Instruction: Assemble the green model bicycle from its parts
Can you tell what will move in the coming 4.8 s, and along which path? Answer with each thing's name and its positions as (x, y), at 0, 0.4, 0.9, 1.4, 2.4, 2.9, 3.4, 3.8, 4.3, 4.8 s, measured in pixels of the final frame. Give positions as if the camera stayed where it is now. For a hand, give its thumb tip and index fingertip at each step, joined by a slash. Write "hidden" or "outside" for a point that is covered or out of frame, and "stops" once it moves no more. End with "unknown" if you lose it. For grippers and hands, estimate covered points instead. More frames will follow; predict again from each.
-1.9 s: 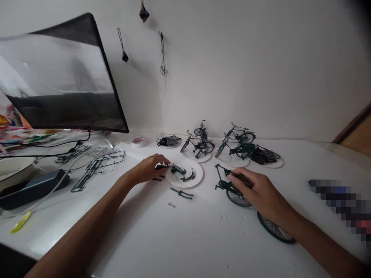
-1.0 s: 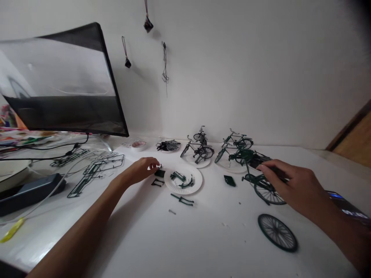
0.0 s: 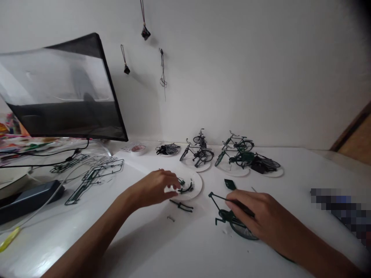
green bicycle frame with rear wheel: (233, 220) (231, 225) (225, 229) (226, 230) (219, 244) (235, 260) (232, 254) (238, 259) (225, 258) (224, 257)
green front fork: (183, 206) (187, 207) (194, 188) (194, 186) (203, 198) (208, 215) (215, 205) (210, 212) (211, 204) (211, 203)
curved green front mudguard: (188, 188) (188, 188) (188, 188) (188, 188) (188, 188) (188, 188) (188, 188) (184, 185) (206, 200) (205, 201)
left hand: (178, 194)/(180, 191) (178, 207)/(187, 209) (197, 190)/(190, 185) (197, 189)/(190, 185) (205, 202)/(202, 200) (217, 220)/(216, 214) (171, 176)/(173, 177) (182, 191)/(186, 187) (201, 206)/(202, 200) (204, 201)/(206, 199)
right hand: (228, 206)/(224, 207) (224, 201)/(220, 201) (218, 199)/(212, 198) (219, 200)/(212, 197) (213, 206)/(207, 210) (213, 210)/(208, 215) (214, 204)/(206, 202) (210, 209)/(214, 224) (213, 204)/(219, 223) (215, 204)/(227, 224)

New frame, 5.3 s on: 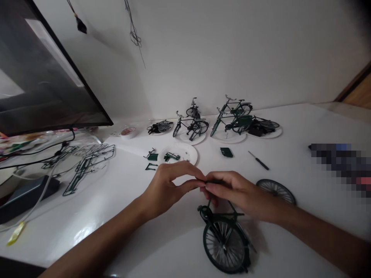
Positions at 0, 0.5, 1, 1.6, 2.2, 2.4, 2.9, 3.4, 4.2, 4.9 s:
green bicycle frame with rear wheel: (221, 232) (225, 222) (220, 220) (221, 232) (221, 236) (223, 236) (224, 227) (225, 210) stops
green front fork: (206, 183) (206, 178) (203, 177) (200, 185) (202, 186) (203, 187) (199, 181) (176, 148) (204, 174) (204, 174)
curved green front mudguard: (198, 176) (199, 180) (195, 178) (195, 186) (198, 188) (196, 187) (191, 182) (193, 180) (195, 176) hidden
left hand: (205, 186)/(207, 179) (204, 186)/(205, 173) (200, 179)/(206, 176) (200, 180)/(206, 183) (202, 183)/(202, 180) (202, 186)/(204, 184) (207, 184)/(207, 181) (178, 153)/(177, 149) (207, 182)/(201, 166) (203, 172)/(203, 171)
right hand: (205, 186)/(202, 195) (207, 179)/(202, 178) (206, 176)/(205, 188) (204, 184)/(205, 197) (204, 184)/(204, 200) (204, 187)/(204, 200) (207, 178)/(206, 185) (210, 172)/(214, 174) (209, 173)/(211, 173) (209, 175)/(211, 174)

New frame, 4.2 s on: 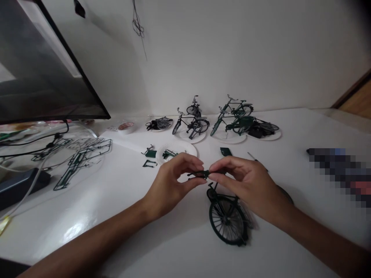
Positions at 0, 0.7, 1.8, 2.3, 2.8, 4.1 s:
green front fork: (205, 174) (206, 173) (165, 139) (167, 144) (183, 160) (170, 144)
left hand: (208, 182)/(202, 165) (204, 171)/(205, 170) (162, 136)/(163, 138) (166, 140)/(167, 142) (183, 156)/(182, 158) (170, 140)/(168, 144)
right hand: (210, 172)/(212, 173) (210, 175)/(212, 174) (186, 149)/(183, 153) (188, 149)/(187, 153) (204, 155)/(212, 154) (201, 159)/(193, 160)

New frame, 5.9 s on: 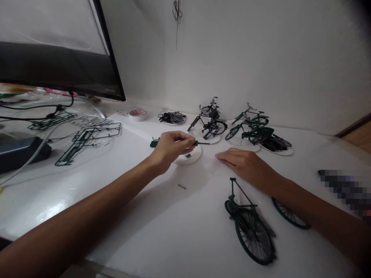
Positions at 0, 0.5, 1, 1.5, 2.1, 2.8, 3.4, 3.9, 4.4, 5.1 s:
green front fork: (197, 143) (197, 143) (199, 144) (199, 145) (199, 146) (199, 144) (201, 146) (207, 146) (216, 151) (216, 151)
left hand: (197, 139)/(194, 141) (197, 138)/(193, 141) (199, 140)/(196, 143) (199, 140)/(195, 143) (201, 142)/(196, 144) (199, 139)/(196, 142) (201, 142)/(198, 144) (207, 143)/(202, 146) (219, 145)/(213, 150) (222, 145)/(214, 150)
right hand: (224, 161)/(215, 160) (224, 160)/(220, 163) (224, 161)/(223, 162) (227, 162)/(225, 164) (231, 163)/(226, 163) (226, 160)/(223, 164) (228, 163)/(228, 166) (239, 146)/(237, 145) (228, 152)/(224, 151) (227, 155)/(224, 152)

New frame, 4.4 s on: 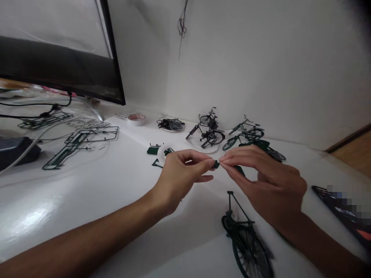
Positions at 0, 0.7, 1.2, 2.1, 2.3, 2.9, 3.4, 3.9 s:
green front fork: (216, 164) (215, 165) (217, 168) (223, 167) (223, 167) (224, 169) (225, 175) (224, 175)
curved green front mudguard: hidden hidden hidden (215, 166) (216, 165) hidden hidden (214, 174)
left hand: (218, 159)/(213, 163) (222, 160)/(214, 163) (225, 163)/(217, 167) (223, 175)/(229, 163) (221, 175)/(228, 164) (222, 177)/(229, 168) (224, 183)/(227, 171) (227, 180)/(229, 171)
right hand: (227, 166)/(224, 166) (226, 169)/(224, 167) (225, 167)/(228, 165) (230, 173)/(233, 167) (229, 175)/(233, 167) (228, 174)/(231, 167) (228, 176)/(229, 165) (230, 172)/(224, 161)

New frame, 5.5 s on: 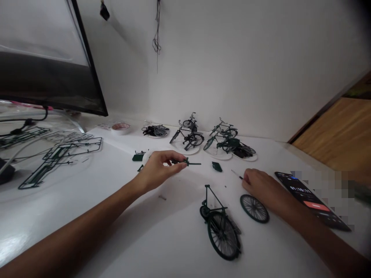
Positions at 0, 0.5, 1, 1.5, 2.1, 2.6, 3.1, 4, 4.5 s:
green front fork: (187, 162) (199, 177) (203, 182) (204, 183) (202, 184) (202, 186) (197, 179) stops
curved green front mudguard: (175, 161) (188, 171) (191, 174) (192, 176) (192, 176) (194, 177) (189, 171) (184, 178) (189, 180)
small black screwdriver: (241, 177) (229, 163) (226, 173) (225, 175) (221, 177) (221, 174) (220, 182) (213, 185) (219, 188)
left hand: (188, 164)/(185, 162) (199, 178)/(199, 173) (202, 184)/(203, 180) (203, 185)/(205, 181) (203, 186)/(204, 181) (205, 188)/(205, 182) (200, 180)/(199, 175) (198, 185)/(202, 179) (195, 182)/(202, 178)
right hand: (246, 182)/(247, 185) (235, 156)/(229, 158) (228, 167)/(226, 169) (227, 169)/(227, 172) (223, 173)/(219, 175) (225, 167)/(221, 162) (218, 181)/(230, 184) (212, 188)/(215, 197) (207, 186)/(208, 197)

